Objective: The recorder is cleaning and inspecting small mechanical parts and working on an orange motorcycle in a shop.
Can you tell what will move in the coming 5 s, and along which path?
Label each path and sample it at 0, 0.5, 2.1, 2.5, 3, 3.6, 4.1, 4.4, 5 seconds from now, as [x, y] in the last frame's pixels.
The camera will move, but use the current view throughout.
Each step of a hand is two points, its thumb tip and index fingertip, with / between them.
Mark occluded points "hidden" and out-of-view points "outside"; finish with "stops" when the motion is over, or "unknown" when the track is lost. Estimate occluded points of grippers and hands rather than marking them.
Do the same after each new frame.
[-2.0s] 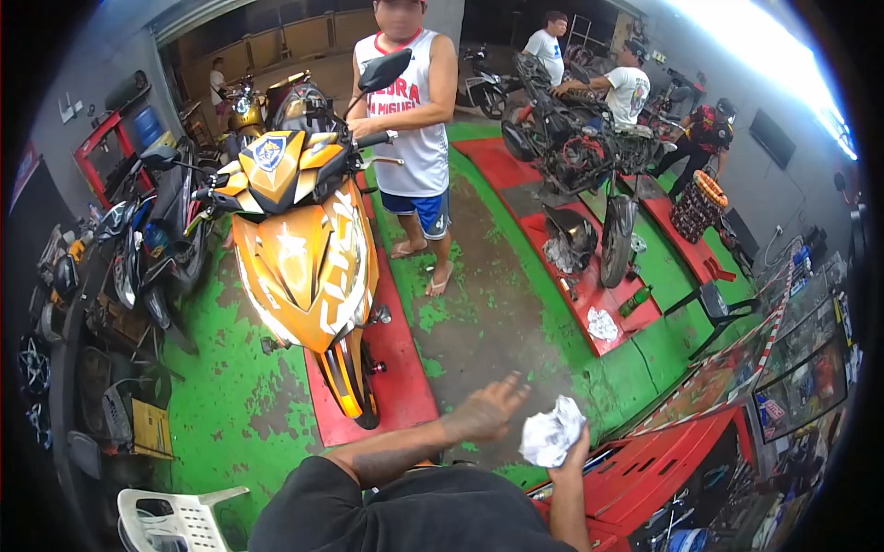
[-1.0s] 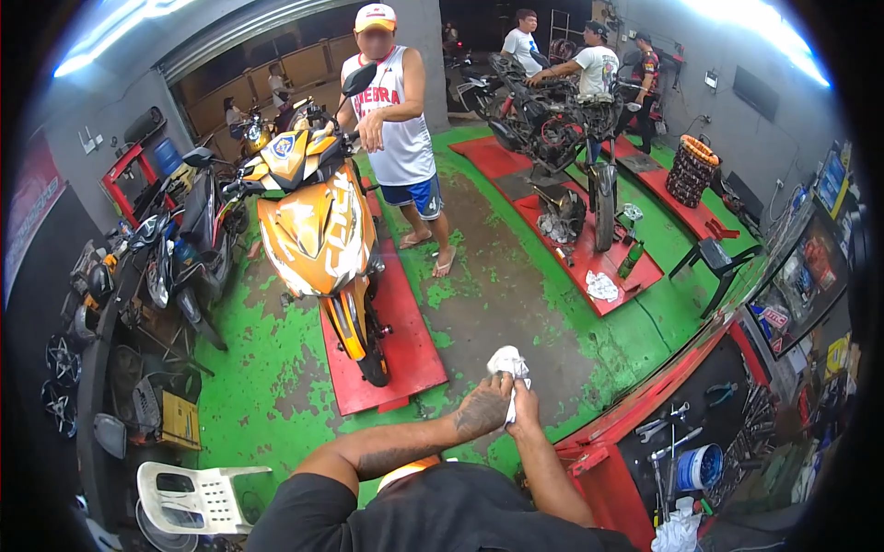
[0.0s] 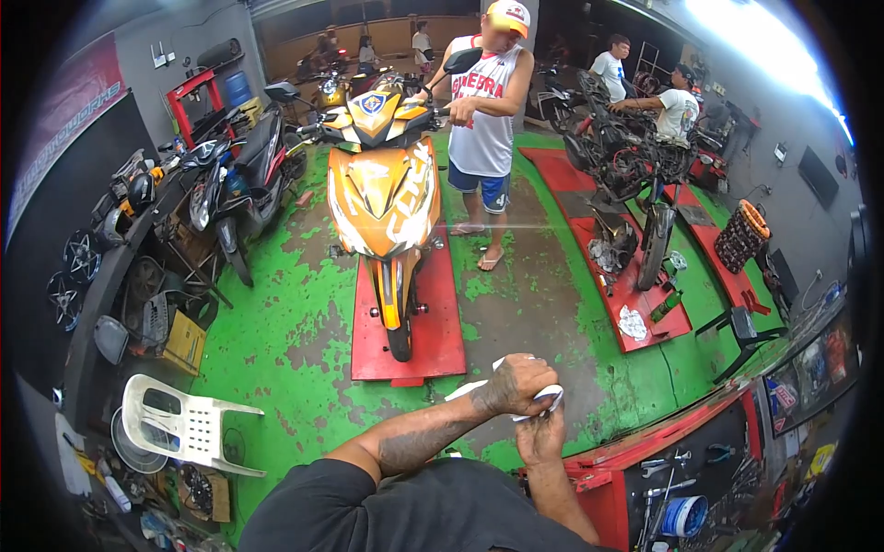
white cleaning rag: [544, 397] [550, 362] [562, 415] [585, 404] [573, 388] [565, 382] [578, 378] [585, 376] [593, 376]
left hand: [550, 399]/[547, 385] [557, 332]/[555, 342] [557, 429]/[576, 397] [561, 434]/[578, 417] [552, 413]/[565, 384] [573, 388]/[555, 422] [560, 366]/[561, 353] [583, 378]/[607, 356] [591, 368]/[608, 343]
right hand: [561, 397]/[544, 383] [574, 420]/[555, 402] [590, 396]/[566, 383] [602, 401]/[582, 393] [573, 387]/[562, 376] [587, 384]/[565, 376] [602, 374]/[581, 360] [587, 376]/[574, 359] [598, 383]/[588, 359]

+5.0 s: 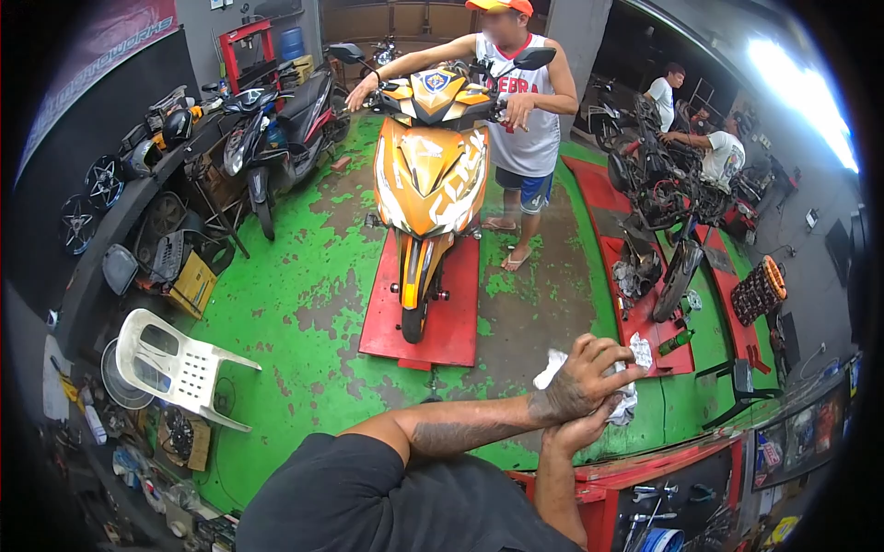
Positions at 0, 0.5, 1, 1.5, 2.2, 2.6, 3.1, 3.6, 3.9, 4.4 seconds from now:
white cleaning rag: [616, 393] [601, 410] [590, 403] [558, 428] [591, 436] [591, 405] [586, 405] [587, 416] [584, 426] [577, 445]
left hand: [618, 384]/[640, 363] [572, 419]/[601, 382] [557, 439]/[583, 412] [573, 429]/[593, 410] [626, 388]/[622, 390] [618, 376]/[607, 390] [613, 369]/[616, 388] [607, 408]/[604, 398] [600, 425]/[590, 418] [600, 451]/[591, 446]
right hand: [619, 401]/[611, 376] [631, 404]/[615, 384] [600, 402]/[587, 394] [598, 412]/[574, 395] [612, 428]/[607, 407] [596, 412]/[575, 418] [642, 422]/[619, 429] [569, 434]/[563, 421] [562, 442]/[572, 433] [551, 473]/[562, 455]

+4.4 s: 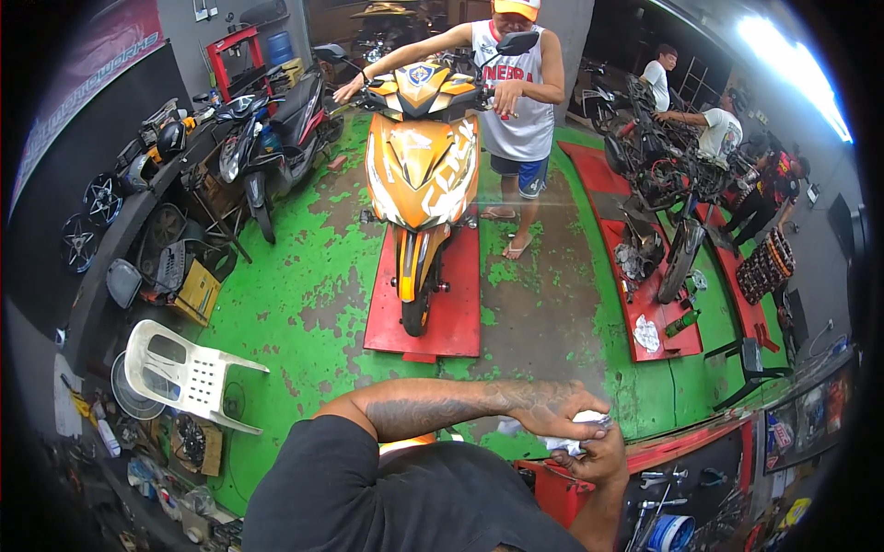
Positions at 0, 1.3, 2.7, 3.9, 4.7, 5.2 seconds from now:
white cleaning rag: [577, 431] [657, 453] [647, 481] hidden hidden hidden
left hand: [599, 435]/[592, 431] [480, 363]/[492, 347] [402, 346]/[401, 346] [520, 311]/[513, 310] [521, 269]/[515, 274] [522, 234]/[516, 239]
right hand: [551, 460]/[562, 441] [682, 465]/[670, 445] [615, 505]/[625, 498] [715, 517]/[723, 540] [682, 363]/[697, 373] [654, 296]/[655, 301]

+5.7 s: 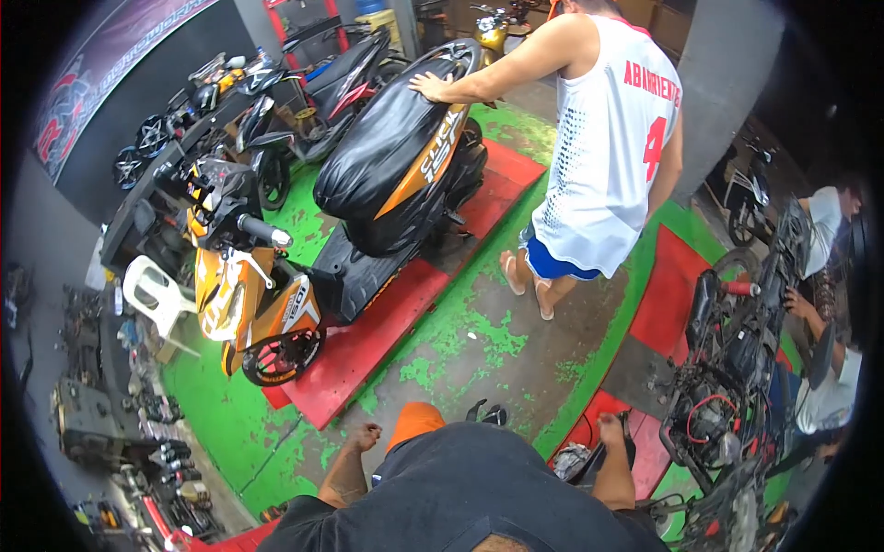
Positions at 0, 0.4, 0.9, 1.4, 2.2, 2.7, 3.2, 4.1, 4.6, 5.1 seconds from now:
orange scooter with black seat: [338, 228] [338, 228] [351, 228] [361, 222] [358, 223] [362, 232] [353, 222] [357, 211] [367, 198] [363, 235]
left hand: [377, 429]/[378, 430] [329, 375]/[324, 371] [277, 212]/[267, 210] [245, 223]/[228, 257] [235, 255]/[225, 277] [237, 253]/[224, 274] [235, 255]/[225, 279] [227, 311]/[217, 322] [239, 297]/[232, 295] [255, 246]/[241, 265]
right hand: [595, 423]/[597, 418] [547, 379]/[546, 372] [611, 381]/[609, 381] [616, 349]/[613, 351] [621, 308]/[619, 309] [626, 310]/[623, 313] [605, 293]/[603, 294] [517, 132]/[514, 136] [488, 67]/[490, 71] [480, 54]/[487, 60]

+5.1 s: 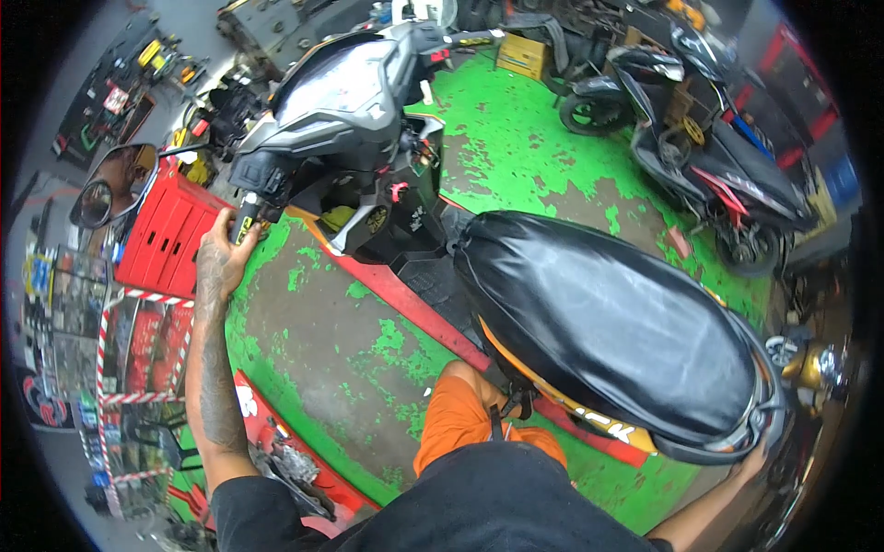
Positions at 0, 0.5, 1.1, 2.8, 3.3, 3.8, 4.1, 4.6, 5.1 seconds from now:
orange scooter with black seat: [504, 276] [490, 257] [467, 233] [514, 264] [551, 288] [614, 344] [663, 383] [710, 419] [735, 447]
left hand: [260, 226]/[242, 219] [272, 249]/[258, 232] [240, 225]/[229, 198] [243, 217]/[243, 188] [274, 239]/[271, 212] [329, 284]/[313, 255] [391, 321]/[373, 285] [511, 399]/[483, 367] [639, 484]/[636, 473]
right hand: [768, 432]/[761, 437] [758, 453]/[746, 453] [757, 463]/[743, 463] [702, 425]/[700, 438] [714, 428]/[711, 439] [736, 447]/[733, 459] [742, 464]/[740, 471] [748, 482]/[746, 487] [743, 503]/[739, 510]

